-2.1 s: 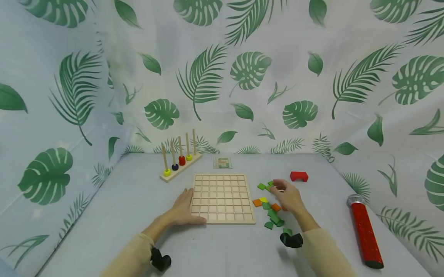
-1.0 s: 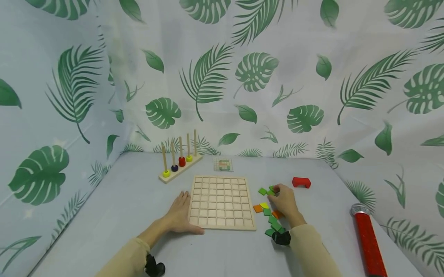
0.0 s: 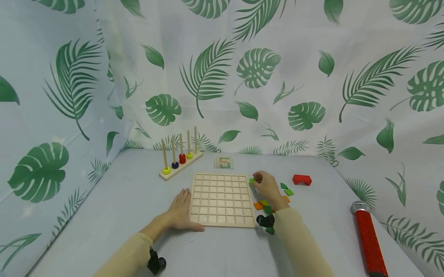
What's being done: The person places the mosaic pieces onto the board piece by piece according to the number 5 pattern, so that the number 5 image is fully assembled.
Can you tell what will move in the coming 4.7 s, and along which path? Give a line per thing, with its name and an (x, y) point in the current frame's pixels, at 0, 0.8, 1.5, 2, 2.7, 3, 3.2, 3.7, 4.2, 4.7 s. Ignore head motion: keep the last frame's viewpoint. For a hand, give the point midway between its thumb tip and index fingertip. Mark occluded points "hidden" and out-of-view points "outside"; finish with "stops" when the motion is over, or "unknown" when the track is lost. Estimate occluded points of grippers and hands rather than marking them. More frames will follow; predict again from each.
light green square tile: (253, 182) (236, 184) stops
light green square tile: (263, 189) (263, 189) (263, 189) (263, 189) (263, 189) (262, 189) (263, 188) (259, 185) (241, 183) (229, 183)
right hand: (260, 179) (243, 181) (252, 178) (269, 182) (274, 187) (271, 188) (271, 187) (267, 182) (249, 181) (236, 180)

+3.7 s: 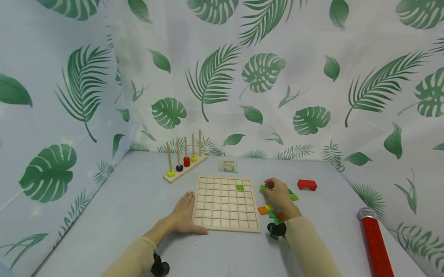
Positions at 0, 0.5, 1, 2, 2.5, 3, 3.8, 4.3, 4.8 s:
light green square tile: (263, 189) (246, 186) (233, 186) stops
right hand: (272, 186) (253, 184) (240, 184) (240, 184) (255, 179) (279, 181) (305, 193) (302, 194) (298, 189)

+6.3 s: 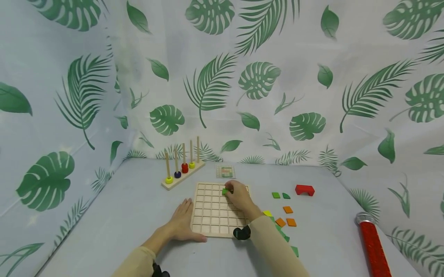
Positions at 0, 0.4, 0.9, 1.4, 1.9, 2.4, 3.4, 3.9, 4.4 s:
right hand: (232, 189) (230, 190) (230, 190) (238, 186) (261, 184) (288, 189) (291, 199) (290, 196) (293, 196)

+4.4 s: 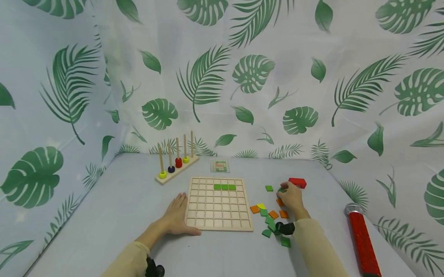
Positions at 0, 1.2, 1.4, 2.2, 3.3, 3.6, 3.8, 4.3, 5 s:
dark green quarter-circle tile: (282, 190) (251, 182) (247, 182) (215, 183) (209, 185) stops
right hand: (286, 189) (257, 180) (251, 180) (221, 181) (217, 183) (218, 183) (222, 182) (250, 182) (281, 192)

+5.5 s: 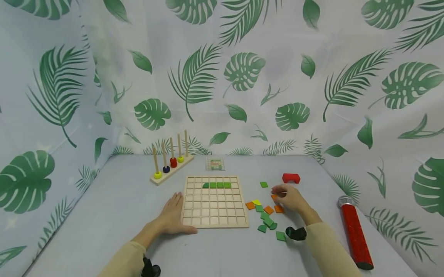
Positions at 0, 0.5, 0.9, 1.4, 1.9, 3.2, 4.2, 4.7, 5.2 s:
orange square tile: (275, 197) (276, 198) (270, 191) (247, 190) (224, 191) (206, 192) stops
right hand: (280, 194) (283, 195) (276, 189) (254, 187) (230, 188) (213, 188) (228, 187) (251, 188) (277, 196)

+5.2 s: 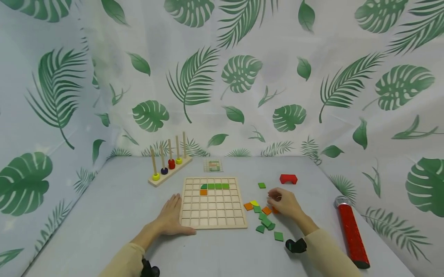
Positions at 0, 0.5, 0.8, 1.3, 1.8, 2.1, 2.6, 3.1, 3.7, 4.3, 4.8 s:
orange square tile: (275, 210) (276, 209) (276, 209) (266, 201) (248, 196) (234, 196) (213, 198) (204, 199) stops
right hand: (275, 196) (283, 206) (283, 207) (273, 199) (256, 194) (240, 194) (220, 195) (212, 197) (211, 197) (229, 191) (249, 189)

